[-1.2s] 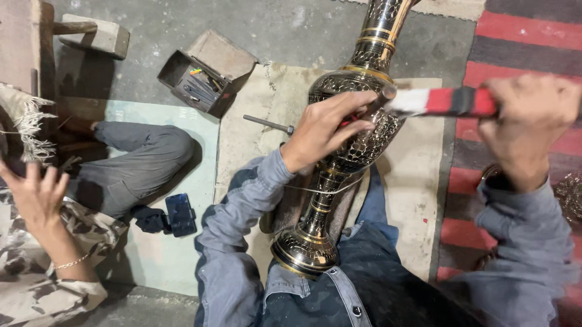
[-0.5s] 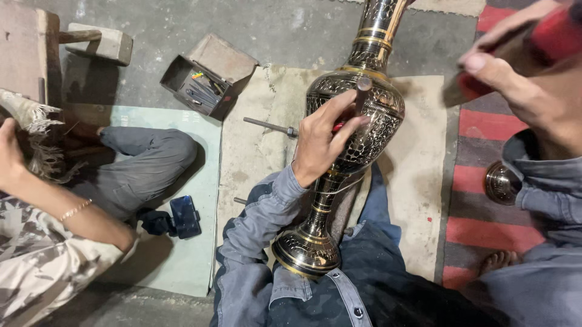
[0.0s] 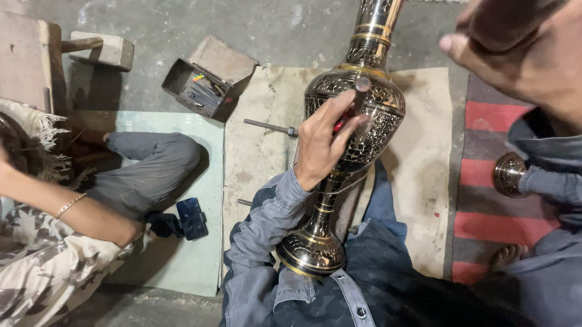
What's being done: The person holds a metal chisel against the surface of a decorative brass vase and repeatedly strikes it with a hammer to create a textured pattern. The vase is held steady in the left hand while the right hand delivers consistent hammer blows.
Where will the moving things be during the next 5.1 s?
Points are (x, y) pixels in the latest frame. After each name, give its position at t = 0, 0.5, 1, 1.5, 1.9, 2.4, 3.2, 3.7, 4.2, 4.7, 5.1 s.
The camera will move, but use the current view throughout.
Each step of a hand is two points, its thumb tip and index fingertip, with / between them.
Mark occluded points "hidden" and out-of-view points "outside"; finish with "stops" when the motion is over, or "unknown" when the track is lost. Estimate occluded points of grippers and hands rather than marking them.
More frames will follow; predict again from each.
metal chisel with red grip: (356, 102) (359, 102) (361, 101) (358, 103) (299, 92) (351, 119) (350, 109) (349, 111) (350, 112) (355, 112) (342, 118)
red, black and white taped hammer stick: (514, 20) (503, 29) (437, 43) (440, 45) (431, 140) (444, 95) (431, 45) (417, 51) (431, 42) (487, 36) (517, 31)
left hand: (361, 118)/(354, 88) (363, 117)/(356, 89) (365, 115)/(358, 95) (365, 116)/(359, 87) (321, 108)/(308, 88) (358, 129)/(356, 99) (357, 125)/(348, 101) (357, 124)/(347, 95) (357, 124)/(350, 100) (358, 126)/(354, 100) (351, 133)/(340, 108)
right hand: (460, 55)/(460, 37) (452, 56)/(459, 34) (427, 59)/(439, 39) (458, 55)/(443, 32) (413, 147)/(422, 133) (470, 112)/(474, 93) (449, 76)/(461, 59) (467, 56)/(455, 39) (455, 63)/(445, 34) (445, 72)/(451, 61) (449, 63)/(461, 57)

